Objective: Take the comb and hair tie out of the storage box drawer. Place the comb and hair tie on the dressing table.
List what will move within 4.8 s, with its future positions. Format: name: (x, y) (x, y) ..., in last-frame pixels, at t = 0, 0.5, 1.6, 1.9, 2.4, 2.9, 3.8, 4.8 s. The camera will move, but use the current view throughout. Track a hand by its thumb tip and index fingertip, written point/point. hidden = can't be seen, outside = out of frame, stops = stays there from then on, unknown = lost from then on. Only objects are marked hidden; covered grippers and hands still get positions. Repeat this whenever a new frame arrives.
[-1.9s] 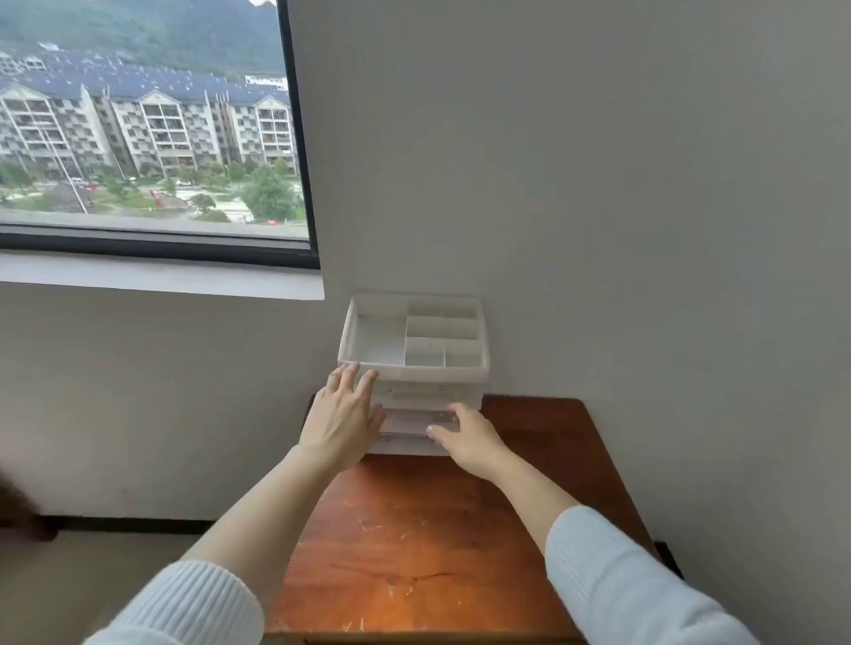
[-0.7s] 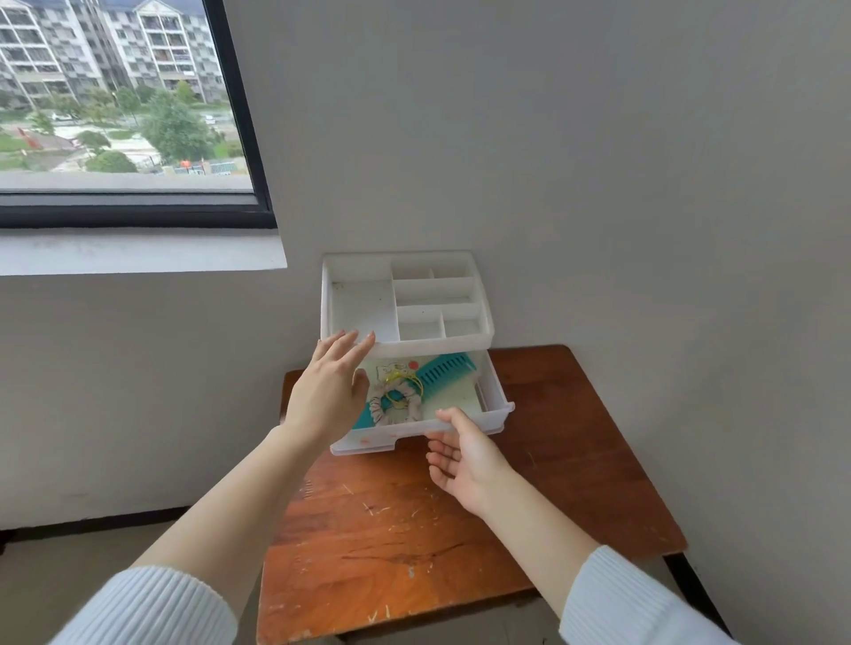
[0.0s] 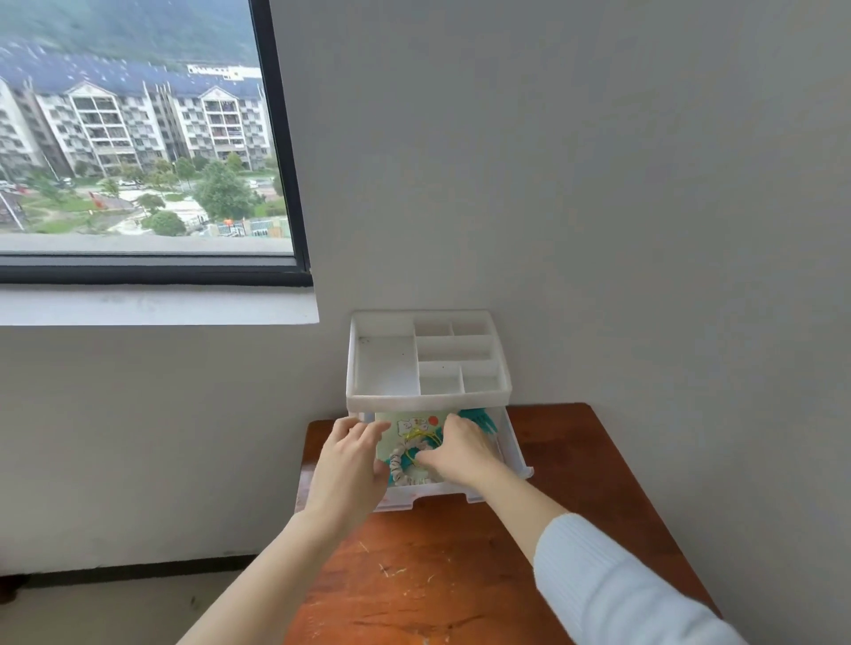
teal wide-tooth comb: (425, 444) (418, 451) (425, 432) (376, 480) outside hidden hidden hidden
beige and yellow hair tie bunch: (410, 456) (416, 454) (469, 429) (446, 445) outside hidden hidden hidden
left hand: (380, 456)/(386, 414) (395, 456)/(392, 441) (402, 443)/(405, 447) (354, 477)/(355, 499) outside unknown
right hand: (416, 454)/(434, 432) (425, 449)/(432, 439) (482, 416)/(485, 417) (462, 425)/(463, 426) outside unknown

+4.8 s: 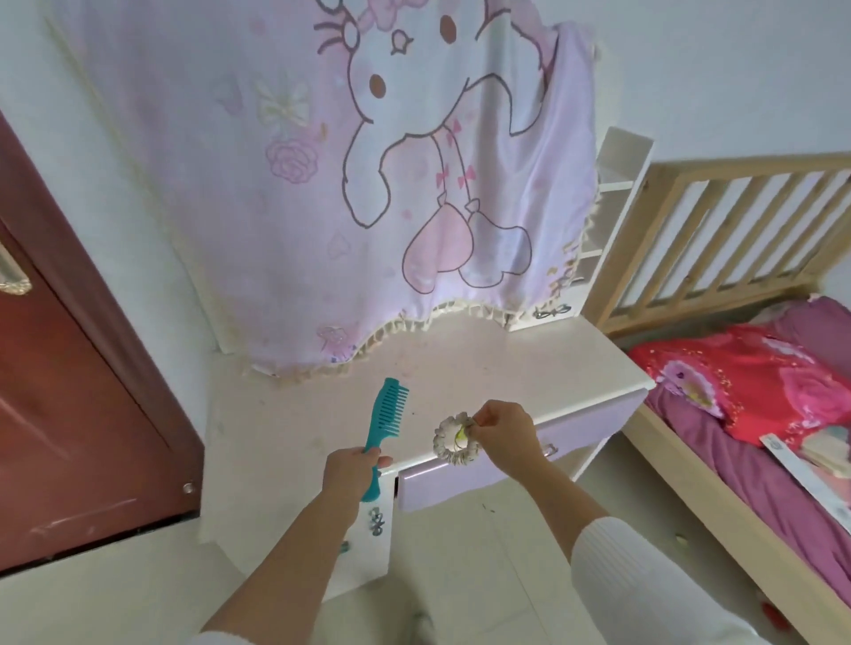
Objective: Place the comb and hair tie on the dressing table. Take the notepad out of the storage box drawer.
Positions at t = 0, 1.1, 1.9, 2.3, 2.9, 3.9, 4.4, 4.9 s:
teal wide-tooth comb: (383, 428) (375, 404) (371, 399) hidden hidden hidden hidden hidden
beige and yellow hair tie bunch: (457, 439) (428, 385) (425, 382) hidden hidden hidden hidden hidden
left hand: (375, 451)/(380, 454) (379, 423)/(372, 430) (488, 421)/(492, 423) outside unknown
right hand: (473, 432)/(472, 433) (443, 394)/(446, 393) (536, 466)/(546, 464) outside unknown

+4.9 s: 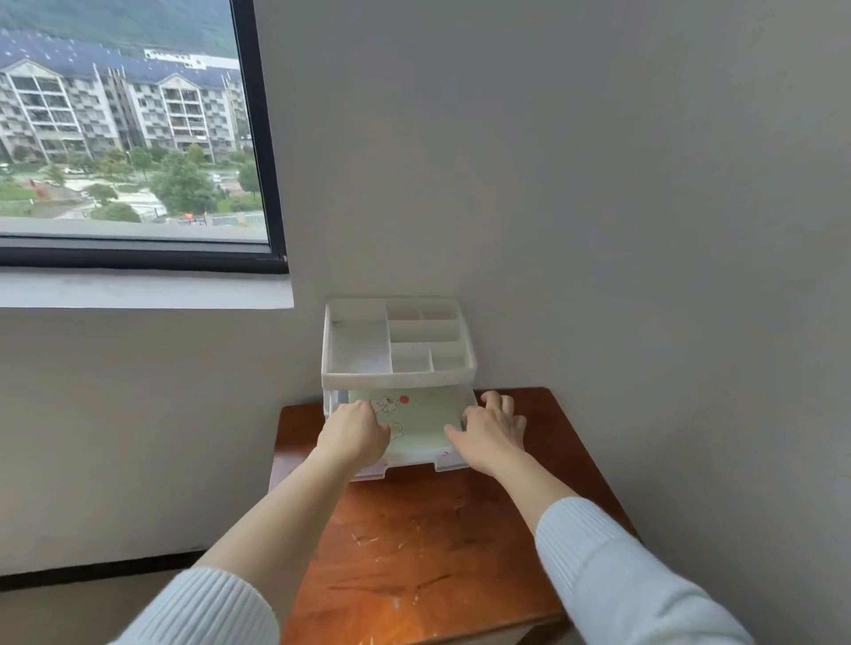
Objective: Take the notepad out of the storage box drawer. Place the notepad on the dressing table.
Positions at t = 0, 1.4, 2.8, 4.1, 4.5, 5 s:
left hand: (377, 422)/(365, 435) (354, 406)/(364, 412) (365, 429)/(371, 416) unknown
right hand: (449, 422)/(464, 424) (436, 421)/(457, 418) (459, 423)/(448, 404) unknown

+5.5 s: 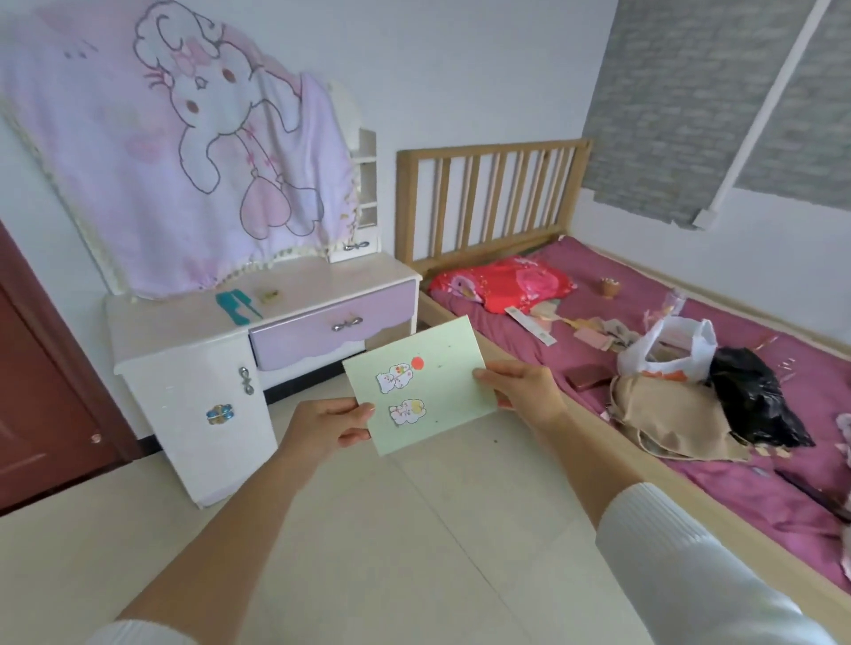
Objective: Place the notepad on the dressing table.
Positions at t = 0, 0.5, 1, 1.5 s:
light green cartoon notepad: (420, 384) (332, 246) (314, 247) (312, 273)
left hand: (372, 405)/(377, 399) (313, 267)/(317, 267) (300, 265)/(297, 259) (305, 283)/(305, 283)
right hand: (472, 372)/(472, 371) (360, 261)/(362, 262) (334, 255)/(333, 255) (329, 277)/(330, 278)

